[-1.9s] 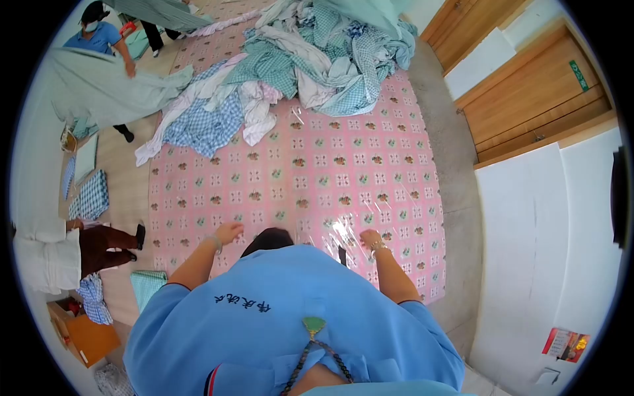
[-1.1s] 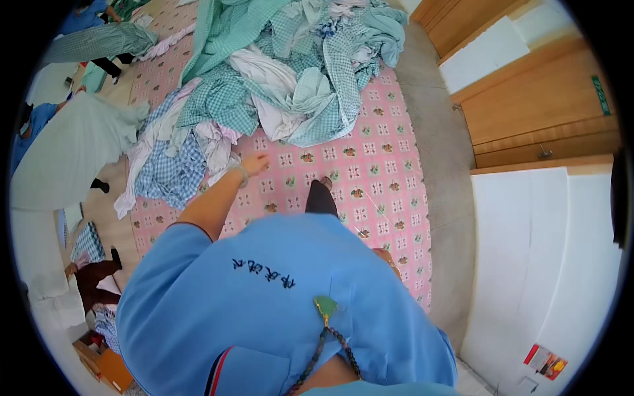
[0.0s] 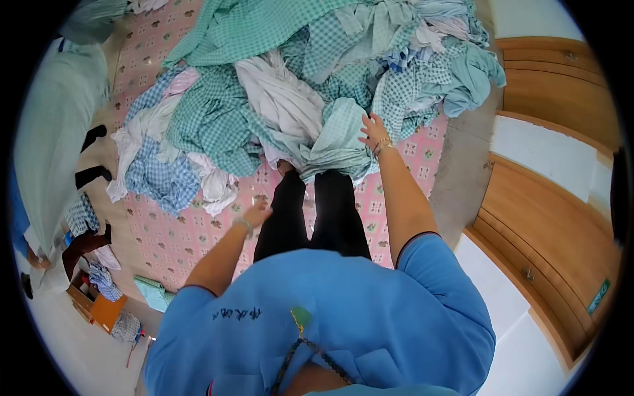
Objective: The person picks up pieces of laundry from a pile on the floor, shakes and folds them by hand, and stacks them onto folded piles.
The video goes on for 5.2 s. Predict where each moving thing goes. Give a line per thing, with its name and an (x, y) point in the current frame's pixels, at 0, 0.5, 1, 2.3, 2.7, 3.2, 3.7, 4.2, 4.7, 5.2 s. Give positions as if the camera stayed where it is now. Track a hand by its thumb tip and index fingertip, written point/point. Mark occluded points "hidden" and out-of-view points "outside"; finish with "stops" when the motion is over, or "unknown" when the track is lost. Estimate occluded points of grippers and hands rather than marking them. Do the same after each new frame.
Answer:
green and white checkered sheet: hidden (349, 76) (367, 60) (337, 347) (290, 360) (268, 376) (295, 377) (330, 366) (330, 378) outside
left hand: (270, 209)/(266, 203) (303, 204)/(292, 189) (304, 206)/(293, 190) (317, 372)/(323, 361) outside (225, 391)/(224, 378) (292, 386)/(292, 379) (308, 374)/(306, 362) (318, 384)/(322, 380) outside
right hand: (363, 116)/(370, 115) (353, 76)/(358, 82) (379, 55)/(371, 61) (380, 287)/(363, 265) (349, 302)/(339, 280) (255, 383)/(257, 374) (321, 360)/(322, 349) (328, 370)/(327, 368) (363, 341)/(364, 331) (342, 324)/(336, 316)

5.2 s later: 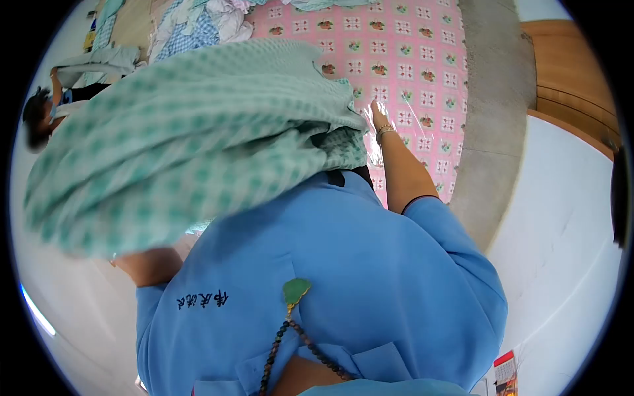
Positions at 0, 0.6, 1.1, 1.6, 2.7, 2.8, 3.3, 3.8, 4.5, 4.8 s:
green and white checkered sheet: (203, 144) (193, 185) (223, 171) (215, 245) (266, 228) (268, 211) (273, 216) (259, 229) (235, 241) (252, 228)
left hand: (66, 191)/(77, 147) (89, 340)/(74, 296) (242, 212)/(241, 192) (190, 207)/(191, 200) (265, 257)/(272, 250) (263, 264)/(271, 259) (194, 277)/(199, 270) (215, 271)/(216, 266) (254, 268)/(251, 259) (254, 247)/(255, 242)
right hand: (372, 100)/(367, 109) (338, 89)/(342, 85) (252, 220)/(251, 216) (255, 289)/(246, 277) (291, 254)/(290, 246) (308, 226)/(302, 211) (428, 162)/(426, 152) (432, 190)/(428, 180) (261, 263)/(253, 255) (295, 225)/(286, 219)

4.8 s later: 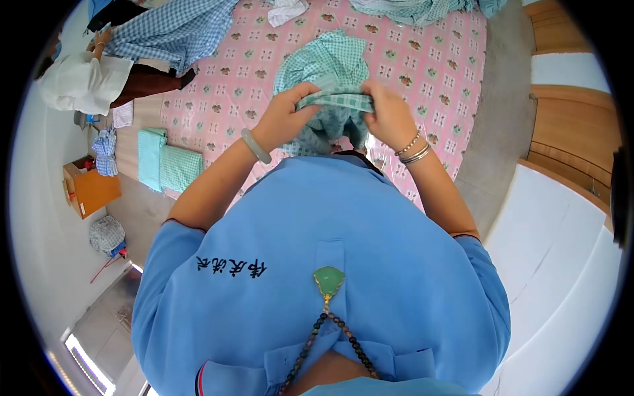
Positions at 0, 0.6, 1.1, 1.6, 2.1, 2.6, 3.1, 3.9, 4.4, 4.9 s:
green and white checkered sheet: (325, 87) (338, 94) (329, 91) (328, 97) (298, 74) (287, 77) (285, 74) (283, 85) (265, 93) (248, 104)
left hand: (319, 108)/(323, 102) (285, 102)/(291, 93) (290, 113)/(295, 104) (291, 117)/(297, 106) (317, 109)/(317, 88) (325, 109)/(326, 109) (321, 96)/(324, 97) (310, 116)/(314, 104) (222, 112)/(205, 104) (187, 115)/(185, 113)
right hand: (368, 107)/(366, 94) (457, 116)/(456, 108) (404, 111)/(395, 104) (378, 103)/(385, 78) (334, 97)/(323, 88) (327, 100)/(330, 97) (319, 109)/(321, 108) (320, 99)/(322, 98) (382, 14)/(373, 3) (345, 10)/outside

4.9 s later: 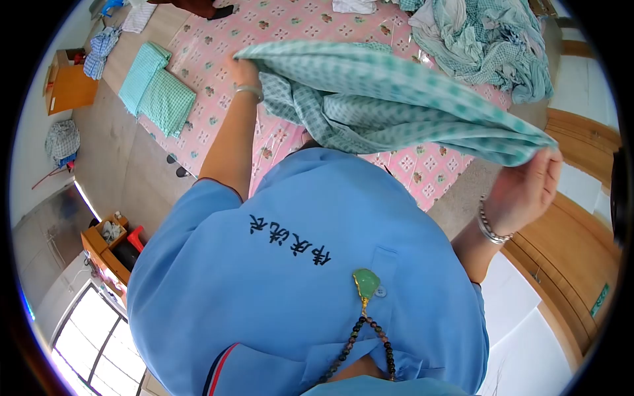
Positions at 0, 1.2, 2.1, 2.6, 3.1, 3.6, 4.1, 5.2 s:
green and white checkered sheet: (371, 97) (386, 97) (404, 138) (511, 303) (394, 149) (393, 151) (389, 122) (402, 96)
left hand: (243, 51)/(239, 47) (243, 59)/(243, 48) (378, 35)/(375, 35) unknown
right hand: (544, 155)/(543, 140) (561, 210)/(561, 200) (435, 229)/(430, 227) outside (392, 215)/(403, 210) (430, 174)/(437, 163) (416, 159)/(415, 155) (432, 136)/(434, 134)

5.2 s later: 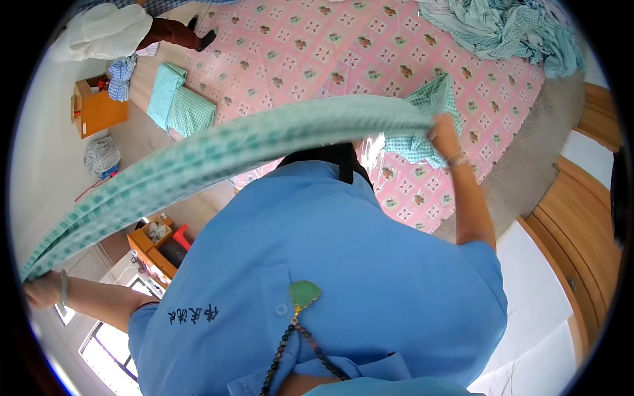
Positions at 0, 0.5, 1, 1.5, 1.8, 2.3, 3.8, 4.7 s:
green and white checkered sheet: (267, 134) (256, 122) (275, 92) (297, 63) (395, 61) (303, 59) (304, 76) (80, 85)
right hand: (429, 132)/(431, 129) (362, 162)/(364, 159) unknown

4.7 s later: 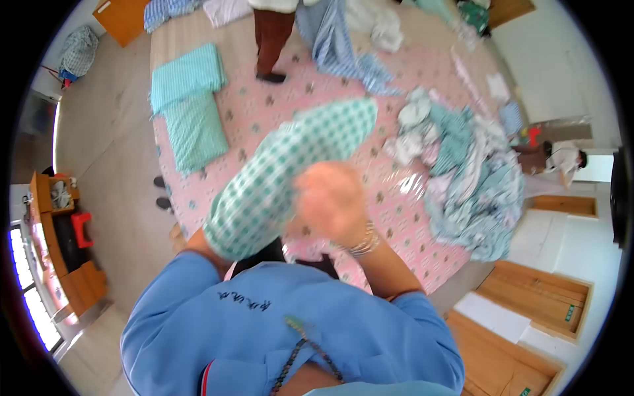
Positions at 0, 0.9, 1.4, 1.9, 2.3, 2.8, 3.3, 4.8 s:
green and white checkered sheet: (277, 173) (283, 103) (235, 54) (151, 38) (164, 80) (161, 66) (120, 45) (171, 92)
left hand: (298, 175)/(309, 179) (209, 68)/(210, 71) (117, 59)/(122, 56) unknown
right hand: (315, 198)/(315, 184) (366, 16)/(358, 15) outside outside outside outside unknown

